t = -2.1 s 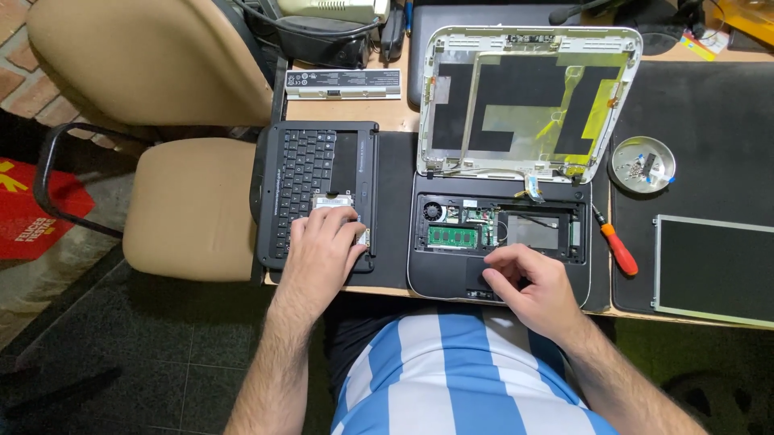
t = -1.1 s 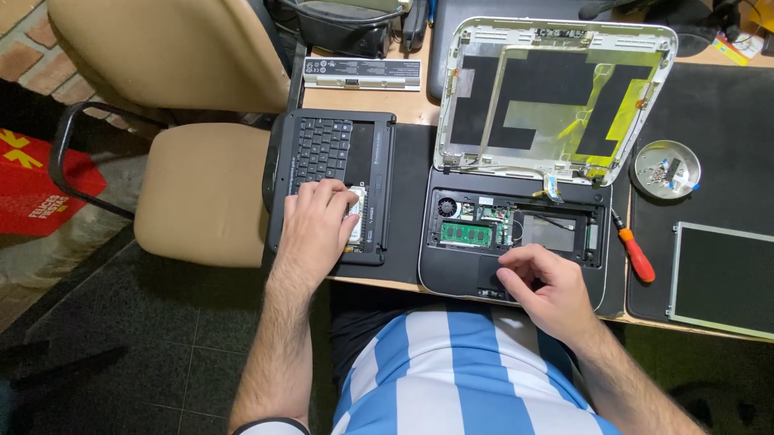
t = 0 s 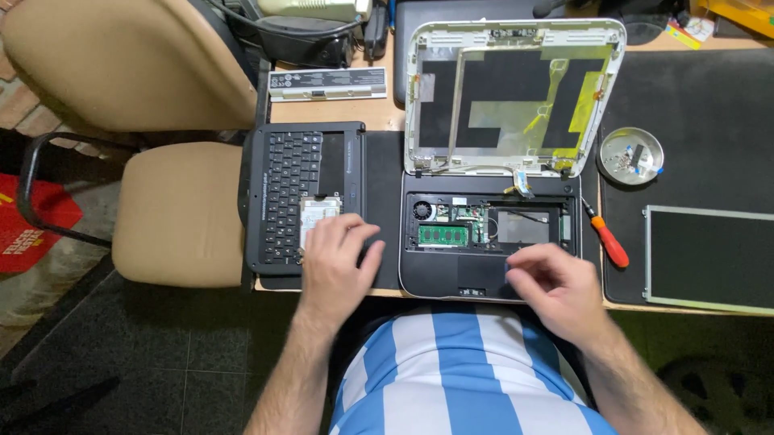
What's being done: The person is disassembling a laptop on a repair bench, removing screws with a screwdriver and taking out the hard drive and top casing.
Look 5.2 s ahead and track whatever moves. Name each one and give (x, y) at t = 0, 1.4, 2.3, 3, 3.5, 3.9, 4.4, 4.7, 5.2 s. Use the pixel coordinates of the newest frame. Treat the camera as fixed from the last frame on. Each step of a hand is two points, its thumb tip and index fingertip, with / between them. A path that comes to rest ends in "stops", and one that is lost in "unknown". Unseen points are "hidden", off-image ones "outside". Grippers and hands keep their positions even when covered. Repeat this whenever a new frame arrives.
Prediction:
green RAM module: (443, 236) (443, 236) (443, 234) (437, 222) (309, 230) (311, 222) stops
orange-handled screwdriver: (607, 238) (505, 220) (507, 226) (522, 221) (530, 218) stops
left hand: (380, 241)/(378, 230) (414, 225)/(413, 204) (415, 229)/(426, 228) (444, 219)/(440, 220) (302, 241)/(302, 242) (303, 228)/(302, 240) (313, 224)/(303, 227) (320, 229)/(311, 215) (318, 229)/(311, 218)
right hand: (510, 268)/(508, 260) (490, 222)/(492, 216) (484, 227)/(495, 217) (500, 221)/(508, 211) (512, 216)/(519, 208) (511, 215)/(518, 210) stops

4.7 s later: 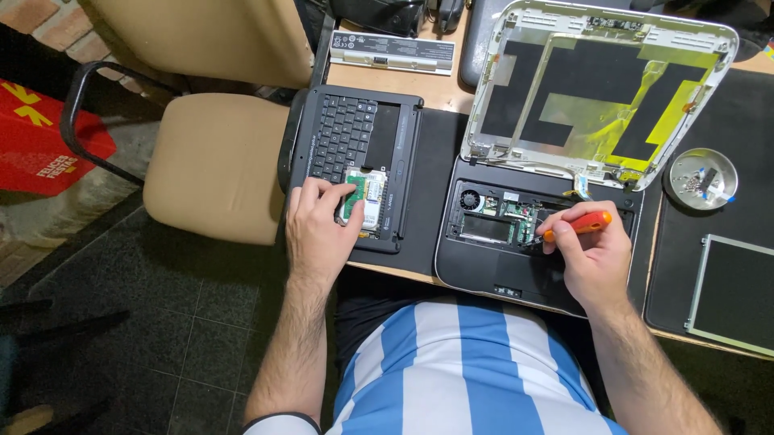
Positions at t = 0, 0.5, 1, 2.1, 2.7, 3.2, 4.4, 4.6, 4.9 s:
orange-handled screwdriver: (578, 226) (578, 225) (602, 231) (672, 251) (688, 261) (687, 261) (699, 270) (680, 266) (679, 260)
left hand: (359, 202)/(351, 187) (356, 202)/(351, 190) (393, 219)/(401, 215) (475, 237)/(454, 184) (440, 214)/(435, 189) (439, 216)/(433, 200) (431, 207)/(433, 196) (429, 208)/(432, 199) (426, 211)/(436, 201)
right hand: (557, 221)/(565, 218) (556, 221)/(562, 218) (581, 220)/(585, 218) (643, 245)/(650, 257) (638, 248)/(666, 259) (641, 246)/(663, 255) (635, 257)/(674, 269) (633, 253)/(661, 266) (635, 249)/(658, 264)

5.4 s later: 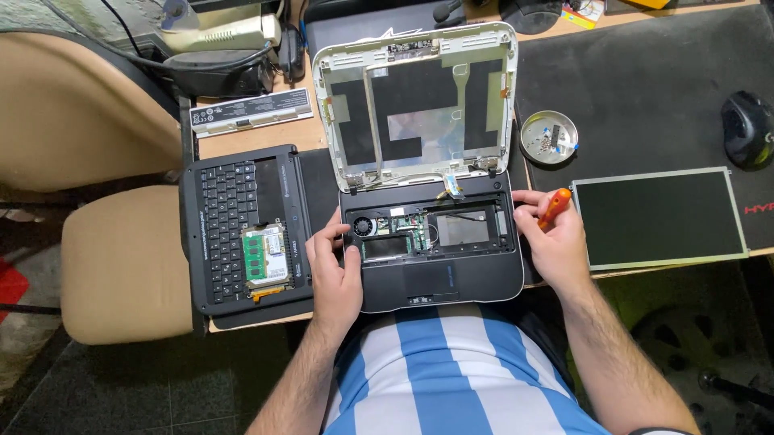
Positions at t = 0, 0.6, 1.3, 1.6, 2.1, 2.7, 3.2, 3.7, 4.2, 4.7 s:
orange-handled screwdriver: (555, 208) (560, 229) (554, 229) (554, 234) (577, 253) (569, 261) (565, 261) (553, 253) (557, 277) (556, 288)
opened laptop chassis with white lid: (423, 178) (418, 178) (419, 159) (418, 155) (420, 145) stops
left hand: (350, 250)/(349, 232) (414, 309)/(365, 227) (407, 287)/(377, 212) (406, 281)/(380, 216) (410, 267)/(389, 224) (414, 271)/(402, 237) (410, 270)/(404, 240) stops
right hand: (522, 212)/(540, 216) (537, 230)/(546, 238) (522, 230)/(534, 238) (517, 235)/(536, 244) (541, 245)/(547, 257) (534, 253)/(549, 255) (525, 251)/(551, 257) (521, 255)/(537, 252) (522, 269)/(535, 266) (518, 265)/(539, 277)

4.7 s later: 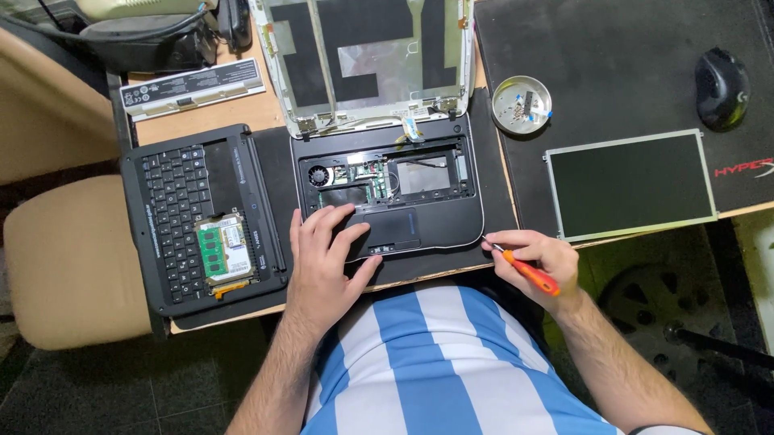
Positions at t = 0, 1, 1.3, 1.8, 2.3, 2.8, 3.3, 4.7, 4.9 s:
orange-handled screwdriver: (527, 271) (476, 260) (479, 255) (476, 259) (460, 272) (469, 281) (382, 273) (259, 246) (246, 245)
opened laptop chassis with white lid: (379, 124) (373, 125) (371, 125) (371, 125) (371, 126) (369, 127) (358, 132) (329, 141) (333, 142)
left hand: (376, 256)/(367, 226) (369, 258)/(357, 225) (368, 258)/(356, 224) (367, 257)/(355, 224) (366, 258)/(354, 223) (364, 258)/(349, 222) (316, 271)/(280, 246) (294, 295)/(291, 286) (295, 296)/(293, 285)
right hand: (489, 248)/(510, 260) (444, 261)/(460, 251) (443, 257)/(462, 246) (442, 260)/(462, 250) (437, 268)/(445, 266) (436, 271)/(456, 277) (354, 285)/(360, 275) (270, 262)/(266, 249) (259, 263)/(257, 248)

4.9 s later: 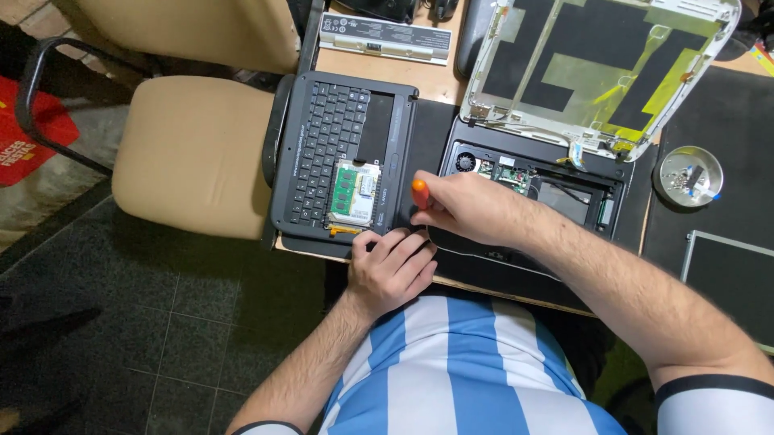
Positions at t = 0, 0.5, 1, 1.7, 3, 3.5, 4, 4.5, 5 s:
orange-handled screwdriver: (421, 196) (422, 190) (424, 199) (425, 185) (643, 198) (756, 241) stops
opened laptop chassis with white lid: (549, 138) (548, 138) (547, 136) (548, 137) (565, 140) (576, 147) stops
left hand: (435, 261)/(436, 250) (435, 262)/(435, 250) (435, 260)/(434, 251) (435, 261)/(436, 248) (462, 250)/(442, 229) (477, 256)/(452, 231) (475, 258)/(450, 231) stops
right hand: (418, 217)/(420, 203) (417, 211)/(418, 196) (422, 221)/(417, 200) (416, 210)/(418, 192) (597, 223)/(628, 179) (624, 249)/(659, 215) (559, 292)/(577, 239) stops

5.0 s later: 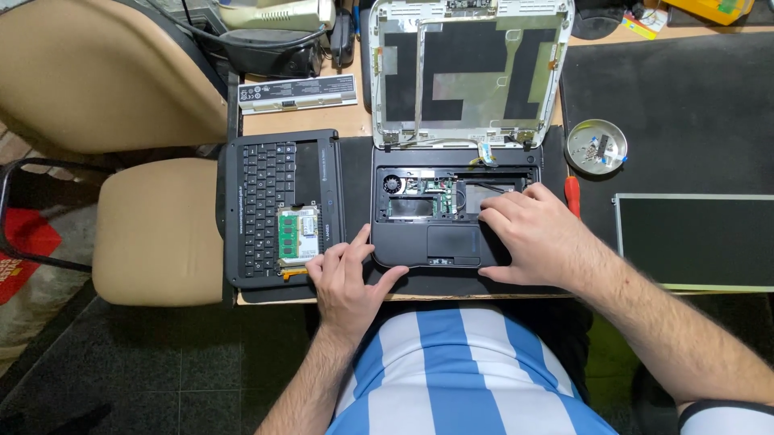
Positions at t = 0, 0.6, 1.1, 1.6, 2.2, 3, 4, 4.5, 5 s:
orange-handled screwdriver: (572, 193) (572, 193) (568, 186) (334, 171) (308, 174) (307, 183) (286, 184) (503, 152) (552, 197)
opened laptop chassis with white lid: (460, 145) (461, 146) (453, 145) (434, 144) (424, 143) (425, 143) (433, 142) (443, 143) (459, 143)
left hand: (404, 268)/(372, 250) (405, 266)/(372, 249) (408, 267)/(365, 238) (395, 265)/(358, 251) (389, 263)/(356, 251) (390, 266)/(358, 251) (397, 267)/(365, 249) (405, 267)/(359, 239) (412, 270)/(369, 237)
right hand: (487, 272)/(488, 221) (488, 272)/(483, 219) (572, 205)/(586, 209) (362, 188)/(362, 177) (346, 193)/(347, 181) (345, 205)/(354, 188) (325, 200)/(333, 190) (515, 176)/(527, 149) (548, 213)/(561, 186)

